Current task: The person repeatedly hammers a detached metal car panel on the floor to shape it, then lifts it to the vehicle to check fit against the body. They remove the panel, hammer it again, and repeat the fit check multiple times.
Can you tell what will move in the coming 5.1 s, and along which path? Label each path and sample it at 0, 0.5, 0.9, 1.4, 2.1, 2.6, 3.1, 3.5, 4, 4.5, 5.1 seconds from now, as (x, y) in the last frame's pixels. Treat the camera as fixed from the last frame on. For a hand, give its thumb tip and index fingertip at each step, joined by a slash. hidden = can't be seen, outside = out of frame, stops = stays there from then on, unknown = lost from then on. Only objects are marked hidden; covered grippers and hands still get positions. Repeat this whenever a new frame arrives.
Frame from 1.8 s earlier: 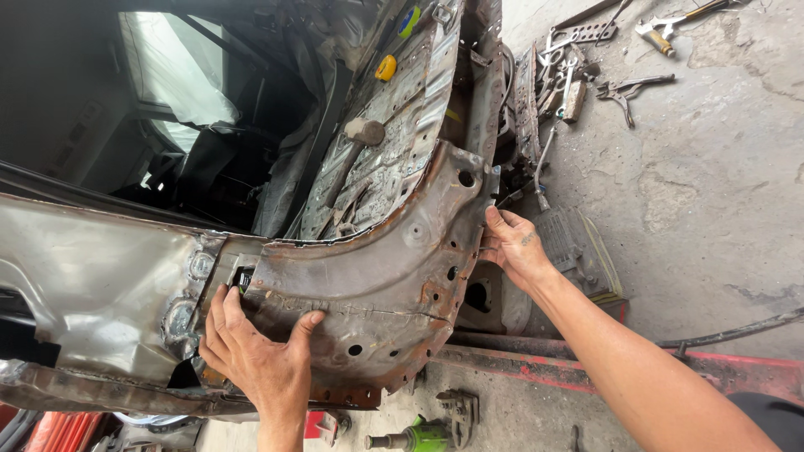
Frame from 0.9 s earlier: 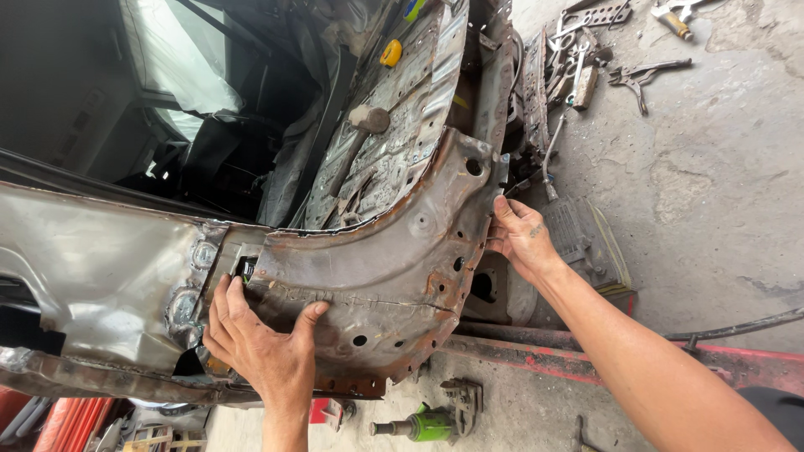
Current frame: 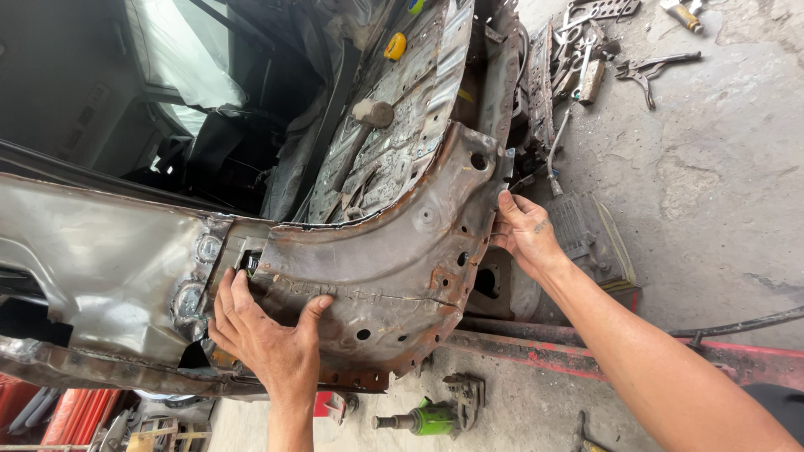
curved gray metal car panel: (387, 266) (384, 266) (471, 285) outside outside outside outside outside outside outside outside
yellow-handled hammer: hidden hidden hidden outside outside outside outside outside outside (617, 445) outside
left hand: (332, 296)/(238, 273) (337, 285)/(252, 266) (403, 429)/(387, 416) outside outside outside outside outside outside outside outside
right hand: (505, 193)/(489, 205) (500, 198)/(497, 206) (549, 177)/(533, 189) (542, 353)/(516, 366) outside outside outside outside outside/(616, 451) outside/(623, 433) outside

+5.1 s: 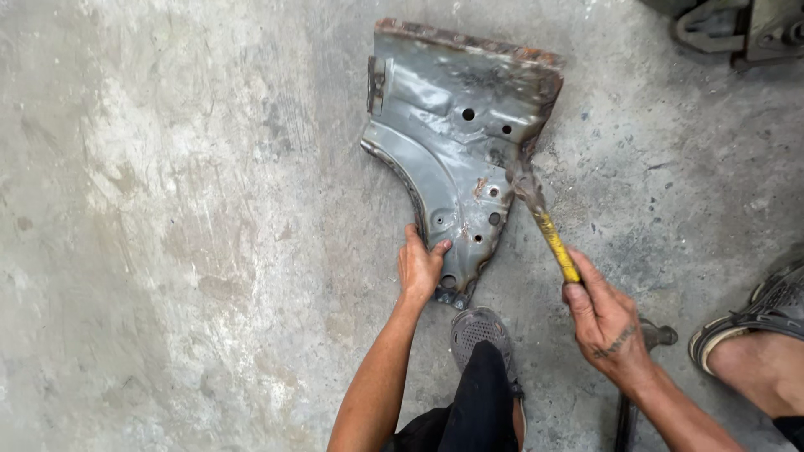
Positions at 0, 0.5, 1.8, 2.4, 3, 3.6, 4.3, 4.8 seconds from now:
yellow-handled hammer: (553, 239) (530, 231) (525, 223) (538, 220) (565, 243) (532, 217) (555, 246) (556, 253)
left hand: (448, 242)/(415, 227) (461, 251)/(421, 231) (454, 252)/(418, 238) (451, 243)/(420, 225) (462, 254)/(426, 244) (466, 251)/(422, 238) (454, 239)/(420, 235) (453, 243)/(420, 235)
right hand: (574, 289)/(575, 254) (547, 262)/(548, 233) (550, 250)/(550, 230) (567, 259)/(567, 237) (581, 278)/(575, 247) (558, 255)/(552, 223) (571, 290)/(576, 268) (576, 305)/(582, 275)

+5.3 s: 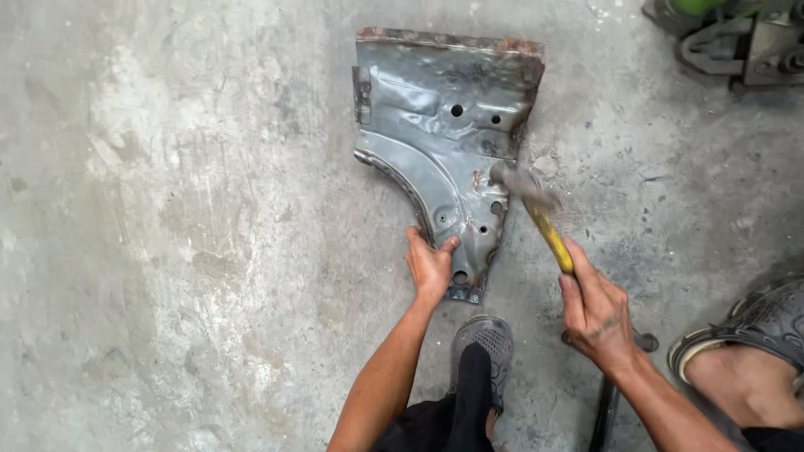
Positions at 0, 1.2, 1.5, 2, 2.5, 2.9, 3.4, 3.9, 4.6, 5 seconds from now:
curved gray metal car panel: (450, 144) (446, 147) (448, 144) (450, 139) (445, 141) (440, 140) (433, 138) (438, 139) (435, 144) (444, 153)
yellow-handled hammer: (548, 231) (525, 229) (542, 217) (566, 245) (541, 248) (577, 267) (511, 243) (536, 230) (524, 227) (580, 191)
left hand: (455, 239)/(423, 230) (460, 244)/(419, 225) (457, 246)/(420, 229) (456, 243)/(417, 226) (453, 242)/(416, 226) (449, 242)/(413, 225) (449, 242)/(408, 222) (449, 242)/(408, 226) (447, 245)/(407, 223) (426, 239)/(404, 217)
right hand: (563, 275)/(568, 241) (543, 257)/(547, 226) (571, 265)/(572, 232) (564, 272)/(569, 243) (537, 280)/(546, 280) (530, 282)/(535, 287) (519, 281)/(532, 280) (538, 258)/(551, 239) (531, 262)/(545, 260) (573, 245)/(581, 220)

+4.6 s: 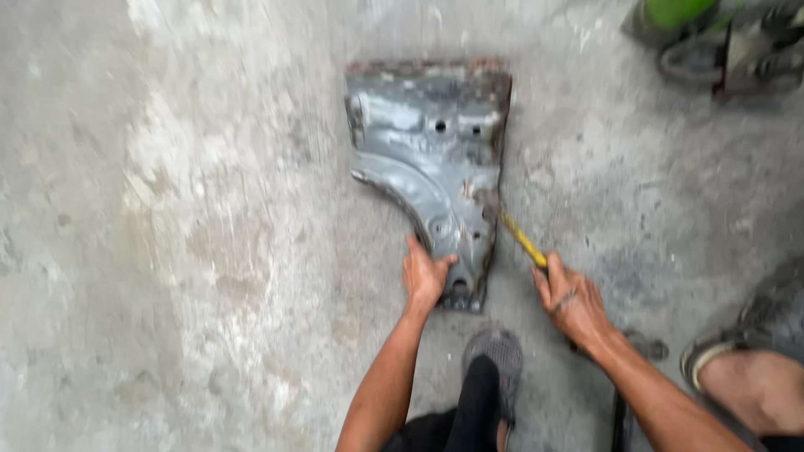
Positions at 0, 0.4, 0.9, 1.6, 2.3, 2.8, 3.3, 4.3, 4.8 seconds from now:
curved gray metal car panel: (437, 163) (448, 170) (451, 170) (458, 160) (465, 172) (462, 150) (462, 178) (426, 230) (424, 232)
yellow-handled hammer: (520, 236) (559, 201) (522, 177) (526, 221) (607, 238) stops
small rectangular steel block: hidden hidden hidden hidden (481, 242) (485, 228) (470, 263) (470, 276) (470, 276)
left hand: (454, 259)/(415, 239) (433, 253)/(411, 233) (443, 254)/(428, 240) (465, 244)/(471, 239) (522, 272)/(528, 273) (507, 251)/(473, 240) (464, 286)/(447, 258) (395, 289)/(391, 289) (395, 286)/(394, 285)
right hand: (536, 271)/(550, 268) (574, 252)/(581, 228) (558, 221)/(556, 188) (551, 271)/(557, 241) (591, 283)/(609, 257) (584, 225)/(591, 198) (567, 272)/(578, 239) (552, 274)/(553, 243) (633, 343)/(639, 338)

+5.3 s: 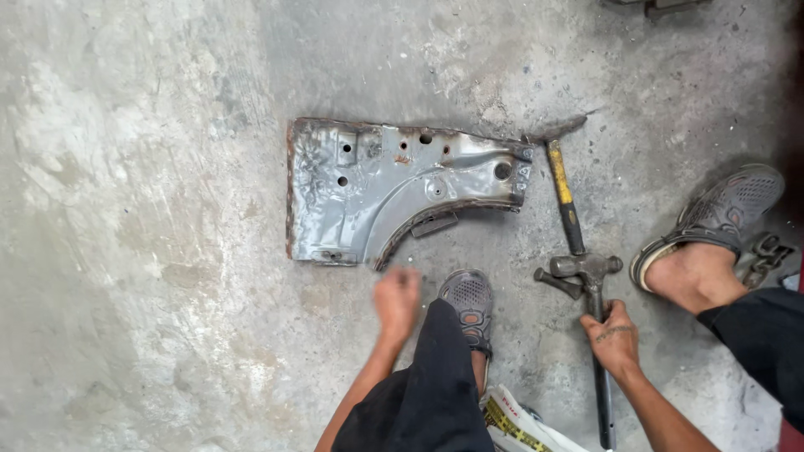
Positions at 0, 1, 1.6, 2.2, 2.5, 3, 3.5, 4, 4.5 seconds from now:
yellow-handled hammer: (560, 178) (558, 176) (527, 211) (513, 195) (490, 198) (494, 200) (485, 200) (481, 203) (467, 212)
steel chisel: (563, 286) (423, 271) (385, 286) (344, 303) (322, 313) (324, 247) (371, 195) (367, 197) (392, 185)
left hand: (414, 265)/(410, 275) (421, 281)/(412, 272) (344, 310)/(344, 300) (331, 324)/(326, 317) (324, 299)/(320, 293) (340, 230)/(329, 223) (390, 189)/(383, 182) (385, 191)/(379, 185) (408, 186)/(403, 176)
right hand: (580, 307)/(602, 299) (548, 221)/(569, 187) (529, 251)/(542, 224) (524, 238)/(533, 214) (503, 245)/(513, 213) (511, 245)/(514, 218) (502, 248)/(509, 223) (498, 253)/(508, 226) (488, 255)/(492, 222)

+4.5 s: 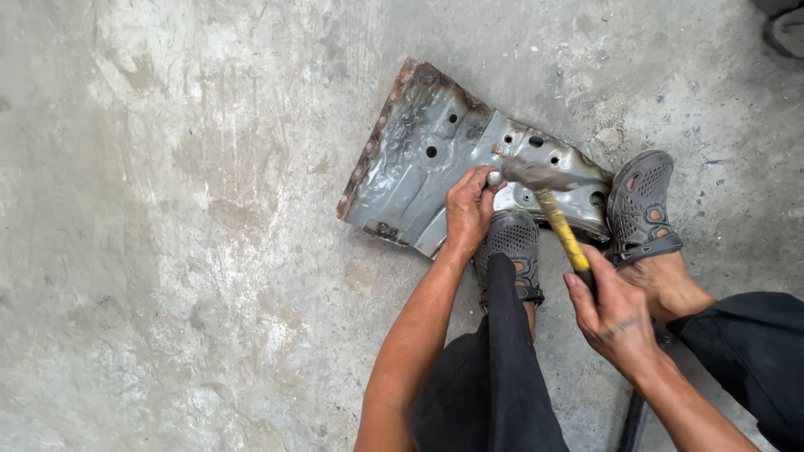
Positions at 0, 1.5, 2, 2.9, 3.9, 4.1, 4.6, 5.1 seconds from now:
yellow-handled hammer: (562, 229) (751, 163) (623, 183) (710, 240) (801, 283) (589, 205) (586, 223) (751, 249)
steel chisel: (492, 180) (503, 170) (508, 172) (518, 176) (525, 176) (529, 175) (532, 175) (541, 175)
left hand: (496, 185)/(495, 173) (507, 177)/(506, 161) (508, 174)/(509, 158) (508, 181)/(516, 166) (513, 182)/(524, 169) (519, 180)/(530, 161) (522, 180)/(535, 158) (526, 183)/(543, 165)
right hand: (570, 279)/(583, 246) (702, 273)/(721, 251) (636, 266)/(648, 257) (612, 251)/(623, 229) (670, 262)/(671, 254) (595, 243)/(612, 243) (604, 249)/(624, 221) (658, 277)/(656, 253)

